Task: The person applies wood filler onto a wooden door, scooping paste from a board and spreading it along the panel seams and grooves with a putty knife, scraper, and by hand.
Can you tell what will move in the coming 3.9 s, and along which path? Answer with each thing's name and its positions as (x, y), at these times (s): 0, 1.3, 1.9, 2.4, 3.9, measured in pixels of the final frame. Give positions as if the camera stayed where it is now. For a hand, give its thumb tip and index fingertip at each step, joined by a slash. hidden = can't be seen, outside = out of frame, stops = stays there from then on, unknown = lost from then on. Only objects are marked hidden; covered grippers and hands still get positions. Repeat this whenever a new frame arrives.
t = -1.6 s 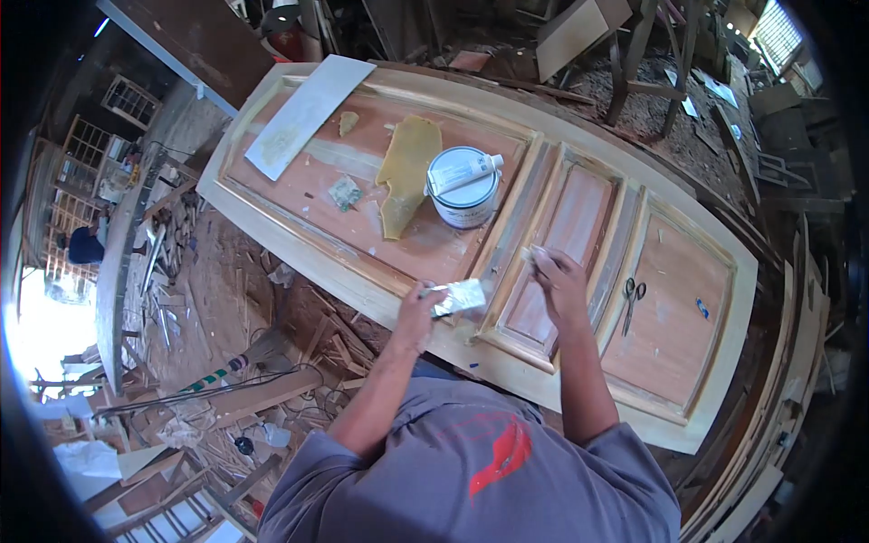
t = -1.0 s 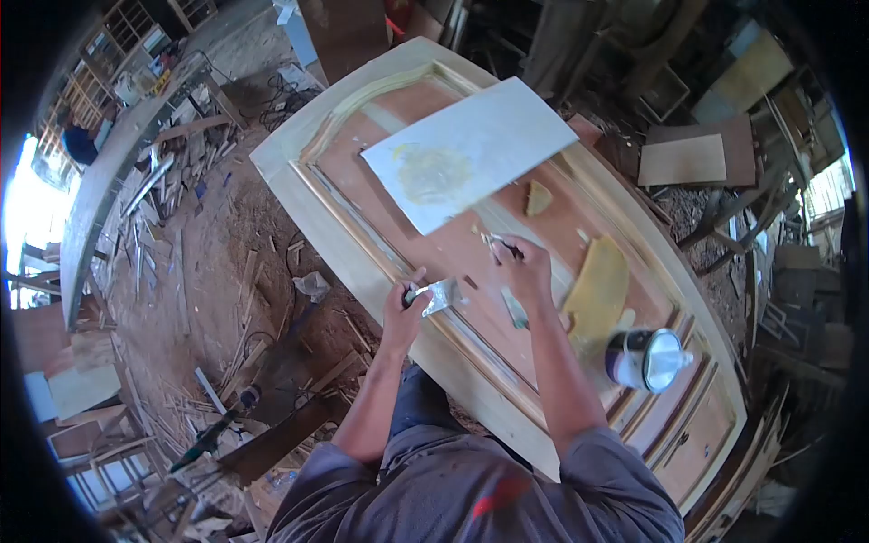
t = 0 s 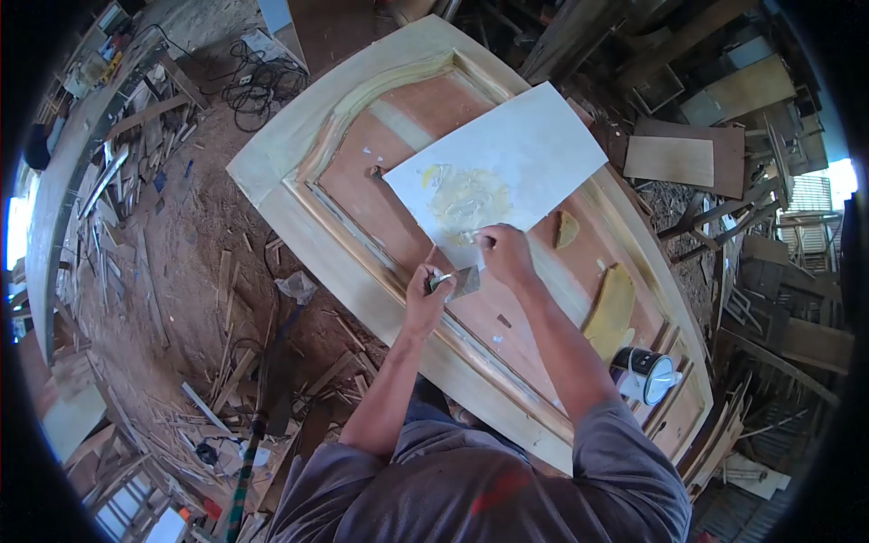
wide metal scraper with green grip: (459, 282) (639, 441) (632, 446) (626, 445) (641, 443)
narrow putty knife with dark handle: (478, 239) (676, 438) (679, 398) (684, 368) (656, 415)
left hand: (451, 280)/(440, 279) (640, 435)/(638, 429) (631, 446)/(628, 443) (625, 446)/(621, 442) (640, 443)/(638, 440)
right hand: (483, 239)/(480, 239) (677, 443)/(677, 436) (678, 400)/(680, 395) (684, 371)/(684, 367) (655, 421)/(653, 420)

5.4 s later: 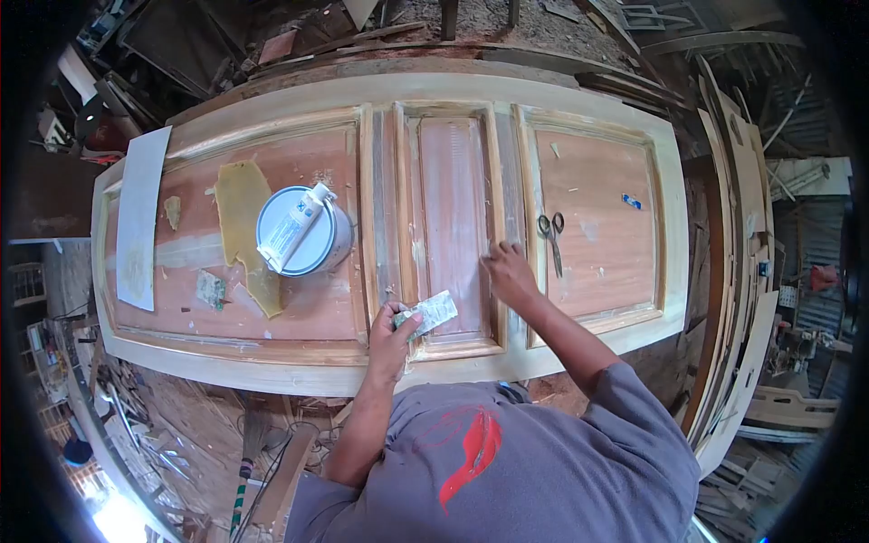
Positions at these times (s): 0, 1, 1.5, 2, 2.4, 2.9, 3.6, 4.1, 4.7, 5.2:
wide metal scraper with green grip: (430, 312) (430, 309) (428, 310) (418, 300) (418, 297) (408, 300) (415, 296) (421, 304) (407, 301) (422, 304)
narrow putty knife with dark handle: (486, 261) (488, 253) (494, 165) (473, 125) (475, 150) (468, 113) (479, 121) (479, 186) (474, 119) (483, 207)
left hand: (418, 315)/(409, 312) (416, 311)/(407, 308) (415, 312)/(405, 309) (406, 304)/(398, 302) (407, 300)/(398, 299) (395, 303)/(387, 302) (402, 299)/(393, 297) (407, 307)/(398, 305) (395, 304)/(386, 301) (410, 307)/(402, 303)
right hand: (491, 269)/(487, 267) (498, 261)/(487, 256) (499, 169)/(496, 168) (479, 125)/(477, 122) (482, 153)/(482, 151) (479, 116)/(462, 117) (487, 127)/(482, 126) (488, 188)/(487, 188) (480, 123)/(478, 121) (489, 219)/(488, 219)

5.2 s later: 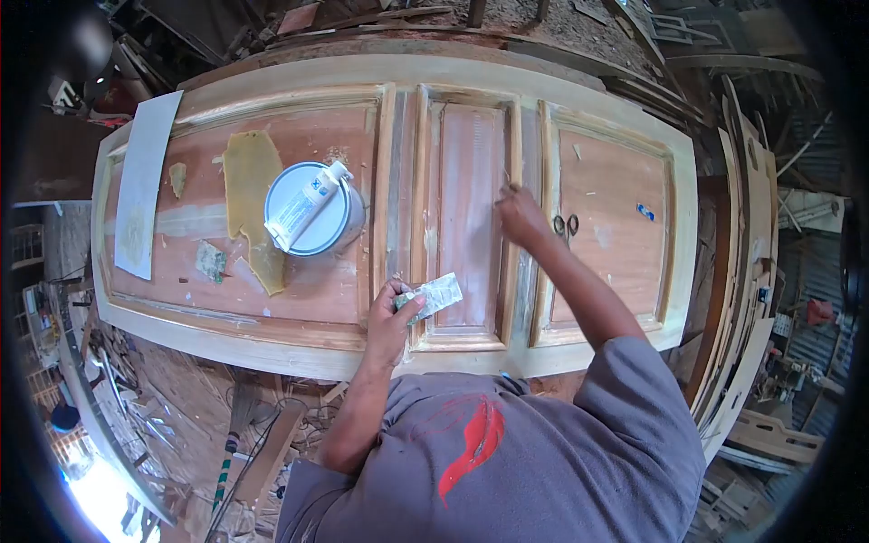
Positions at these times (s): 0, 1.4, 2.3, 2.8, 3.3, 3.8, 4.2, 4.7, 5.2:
wide metal scraper with green grip: (433, 296) (439, 309) (415, 343) (382, 349) (375, 334) (407, 318) (394, 334) (307, 343) (230, 345)
narrow putty knife with dark handle: (501, 201) (502, 212) (499, 324) (466, 186) (450, 113) (514, 228) (458, 319) (359, 355) (290, 363)
left hand: (421, 298)/(412, 294) (425, 310)/(416, 304) (398, 344)/(390, 338) (368, 353)/(361, 349) (361, 340)/(354, 337) (390, 321)/(379, 315) (370, 339)/(368, 331) (286, 339)/(287, 332) (215, 344)/(216, 337)
right hand: (506, 214)/(504, 214) (507, 223)/(504, 220) (500, 324)/(496, 322) (462, 188)/(458, 180) (447, 109)/(446, 112) (523, 232)/(507, 222) (462, 333)/(458, 317) (357, 364)/(356, 348) (289, 373)/(290, 357)

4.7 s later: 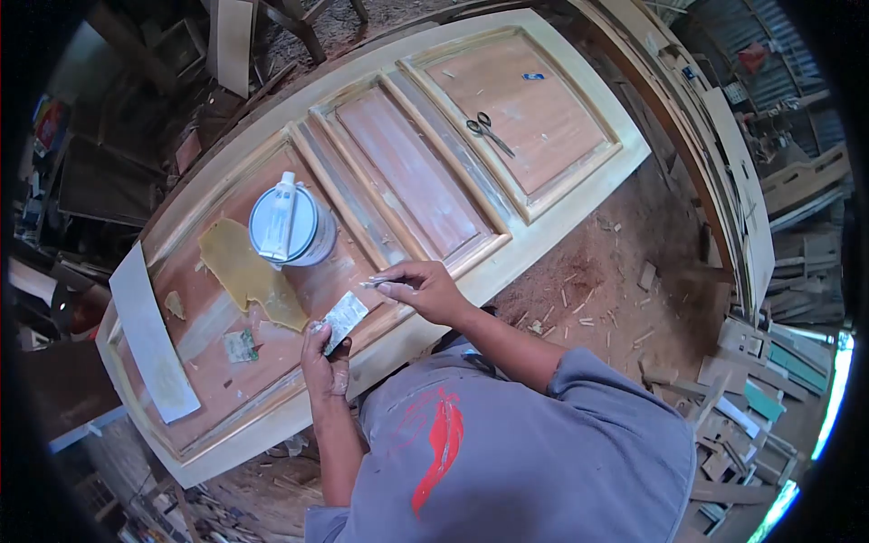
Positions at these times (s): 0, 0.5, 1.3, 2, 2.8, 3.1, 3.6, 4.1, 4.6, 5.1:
wide metal scraper with green grip: (342, 319) (282, 370) (200, 429) (181, 420) (176, 421) (173, 424) (183, 417) (215, 401) (266, 372) (301, 351)
narrow putty knife with dark handle: (382, 282) (333, 329) (206, 355) (152, 371) (157, 401) (158, 398) (173, 402) (322, 358) (379, 329) (387, 308)
left hand: (324, 326)/(321, 322) (270, 376)/(268, 372) (200, 437)/(201, 435) (182, 430)/(181, 426) (176, 429)/(177, 428) (173, 432)/(174, 429) (183, 426)/(183, 420) (209, 406)/(208, 400) (257, 375)/(254, 371) (291, 352)/(289, 342)
right hand: (383, 289)/(375, 280) (336, 337)/(330, 325) (208, 361)/(206, 355) (153, 370)/(152, 370) (156, 405)/(156, 401) (158, 405)/(158, 400) (173, 408)/(173, 404) (320, 363)/(323, 353) (380, 332)/(379, 323) (389, 314)/(388, 303)

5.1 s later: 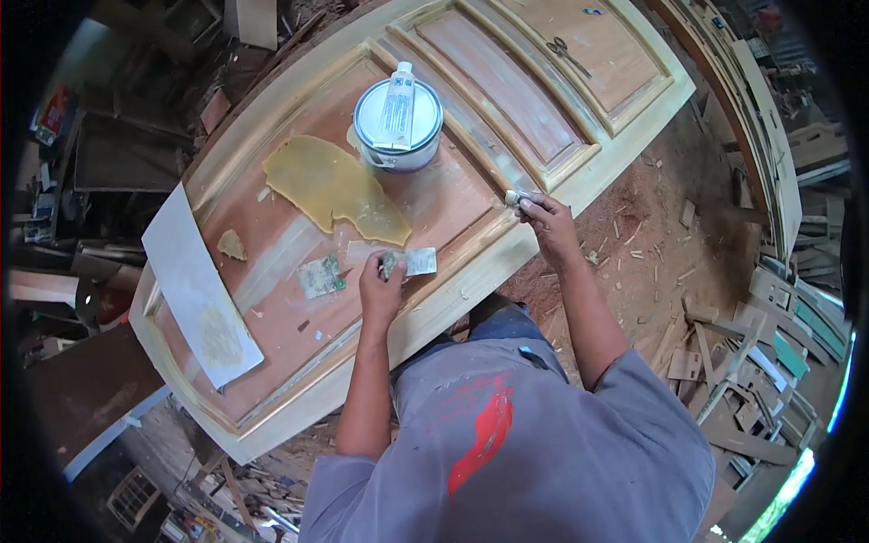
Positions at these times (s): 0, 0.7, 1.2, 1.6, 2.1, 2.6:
wide metal scraper with green grip: (413, 262) (417, 225) stops
narrow putty knife with dark handle: (519, 200) (520, 147) (522, 129) (531, 132) (519, 128) (434, 85)
filler can with a tube on its lid: (398, 124) (381, 118) (324, 106) stops
left hand: (401, 264)/(395, 255) (434, 127)/(350, 145) (437, 114)/(423, 95) (504, 219)/(491, 213) (525, 186)/(492, 177) (515, 180)/(480, 160)
right hand: (524, 204)/(518, 195) (525, 147)/(515, 145) (526, 129)/(517, 129) (536, 131)/(528, 130) (525, 127)/(514, 125) (437, 87)/(432, 84)

